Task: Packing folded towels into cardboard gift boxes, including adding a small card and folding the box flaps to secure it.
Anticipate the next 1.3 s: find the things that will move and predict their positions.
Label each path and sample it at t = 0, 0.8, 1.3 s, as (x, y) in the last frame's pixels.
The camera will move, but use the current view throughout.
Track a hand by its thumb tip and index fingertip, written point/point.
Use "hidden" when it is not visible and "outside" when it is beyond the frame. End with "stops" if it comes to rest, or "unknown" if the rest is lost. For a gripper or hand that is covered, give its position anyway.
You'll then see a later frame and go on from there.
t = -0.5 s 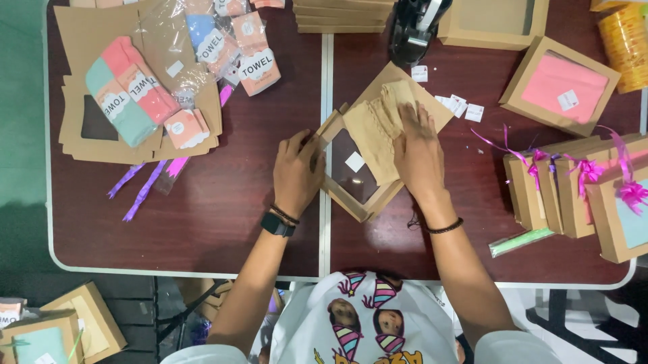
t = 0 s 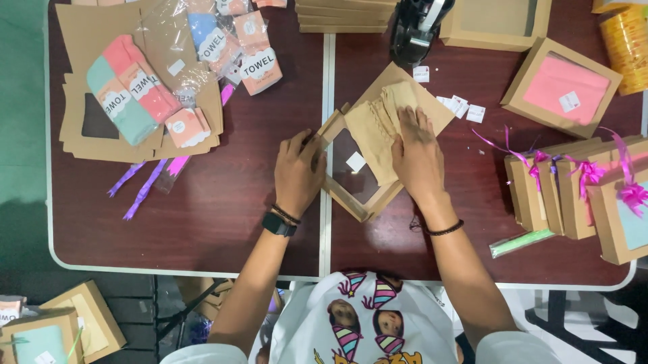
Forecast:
small white card: (355, 162) (355, 162) (366, 151)
right hand: (400, 137)/(403, 110) (360, 158)/(377, 117) (379, 146)/(382, 111)

